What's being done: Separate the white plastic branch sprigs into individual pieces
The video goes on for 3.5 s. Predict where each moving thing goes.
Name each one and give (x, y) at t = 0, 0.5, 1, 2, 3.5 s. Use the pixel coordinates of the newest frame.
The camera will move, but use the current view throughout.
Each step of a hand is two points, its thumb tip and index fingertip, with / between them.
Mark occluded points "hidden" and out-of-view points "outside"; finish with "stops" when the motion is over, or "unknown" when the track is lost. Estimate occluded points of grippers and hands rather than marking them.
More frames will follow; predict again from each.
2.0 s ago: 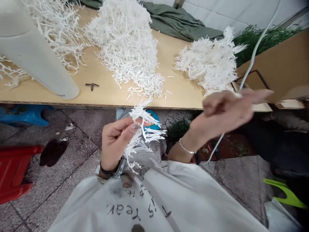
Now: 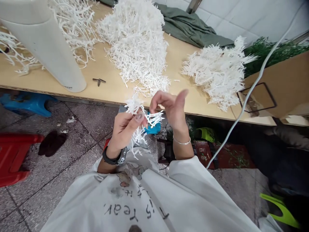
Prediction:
white plastic branch sprig bunch: (141, 121) (151, 133) (166, 136) (141, 124) (154, 139)
left hand: (141, 114)/(146, 128) (147, 127)/(133, 144) (168, 118)/(157, 144) (141, 119)/(146, 136) (154, 143)/(140, 163)
right hand: (179, 90)/(154, 110) (184, 117)/(168, 139) (214, 111)/(187, 131) (265, 69)/(231, 97) (173, 120)/(173, 135)

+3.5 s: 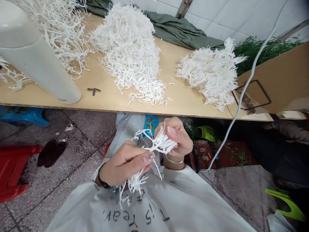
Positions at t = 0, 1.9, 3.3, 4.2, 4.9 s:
white plastic branch sprig bunch: (150, 151) (143, 147) (137, 140) (140, 158) (130, 134)
left hand: (149, 156)/(137, 177) (137, 155)/(136, 173) (133, 142)/(130, 165) (138, 160)/(131, 177) (137, 128)/(139, 144)
right hand: (167, 131)/(169, 145) (221, 93)/(208, 108) (160, 86)/(164, 86) (156, 110)/(152, 105) (137, 132)/(141, 136)

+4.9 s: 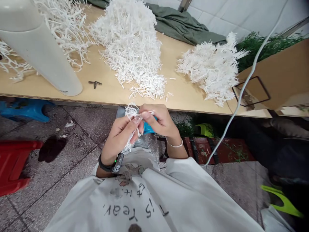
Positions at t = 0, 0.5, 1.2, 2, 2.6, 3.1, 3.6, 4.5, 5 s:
white plastic branch sprig bunch: (133, 122) (133, 127) (142, 133) (131, 129) (128, 119) (152, 120) (157, 130) (144, 126) (137, 122)
left hand: (139, 117)/(141, 133) (132, 124)/(135, 144) (145, 133)/(142, 156) (93, 99)/(104, 118) (106, 100)/(106, 77) (150, 120)/(149, 108) (145, 114)/(135, 104) (139, 115)/(144, 119) (134, 104)/(136, 113)
right hand: (140, 119)/(144, 125) (182, 72)/(181, 74) (147, 116)/(145, 115) (153, 113)/(159, 99) (131, 138)/(139, 130) (157, 115)/(155, 125) (161, 109)/(158, 127) (149, 127)/(147, 124) (137, 138)/(138, 128)

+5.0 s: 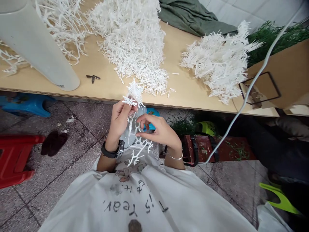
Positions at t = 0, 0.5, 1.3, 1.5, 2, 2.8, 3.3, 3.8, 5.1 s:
white plastic branch sprig bunch: (135, 119) (104, 113) (107, 119) (112, 121) (145, 128) (147, 148) hidden hidden (138, 115)
left hand: (132, 100)/(135, 109) (92, 91)/(106, 103) (91, 91)/(107, 106) (103, 93)/(114, 110) (138, 114)/(134, 122) (151, 135)/(134, 148) unknown
right hand: (136, 136)/(137, 125) (131, 131)/(136, 131) (168, 129)/(154, 129) (171, 104)/(164, 108) (132, 115)/(144, 116) (165, 114)/(164, 130) (290, 81)/(245, 110) (150, 77)/(158, 66) (169, 66)/(163, 68)

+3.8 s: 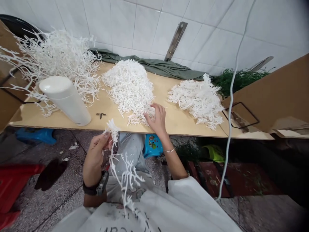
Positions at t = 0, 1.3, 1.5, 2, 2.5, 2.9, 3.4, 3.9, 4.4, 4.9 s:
white plastic branch sprig bunch: hidden (133, 145) (138, 150) (126, 161) (123, 171) (123, 171) (125, 166) (123, 159) (123, 158) (133, 153)
right hand: (143, 114)/(149, 106) (155, 108)/(153, 107) (145, 129)/(145, 129) (135, 141)/(140, 131) (134, 151)/(137, 143) (136, 146)/(147, 150) (178, 101)/(175, 106) (138, 135)/(139, 140) (153, 99)/(155, 99) (134, 136)/(138, 131)

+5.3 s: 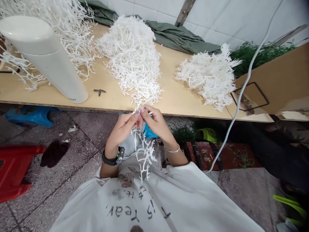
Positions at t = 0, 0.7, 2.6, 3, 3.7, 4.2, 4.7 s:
white plastic branch sprig bunch: (142, 139) (140, 136) (124, 139) (131, 133) (128, 135) (125, 137) (135, 140)
left hand: (139, 113)/(140, 128) (142, 119)/(135, 138) (123, 112)/(127, 131) (129, 110)/(133, 127) unknown
right hand: (140, 110)/(143, 121) (178, 82)/(185, 101) (152, 86)/(150, 82) (148, 105)/(139, 114) (296, 99)/(239, 120) (161, 78)/(157, 84) (138, 121)/(145, 134)

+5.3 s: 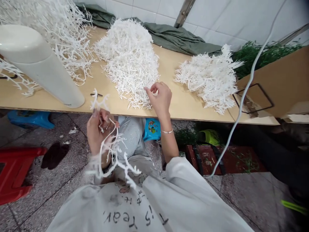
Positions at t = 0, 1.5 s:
right hand: (149, 86)/(155, 93) (122, 129)/(123, 137)

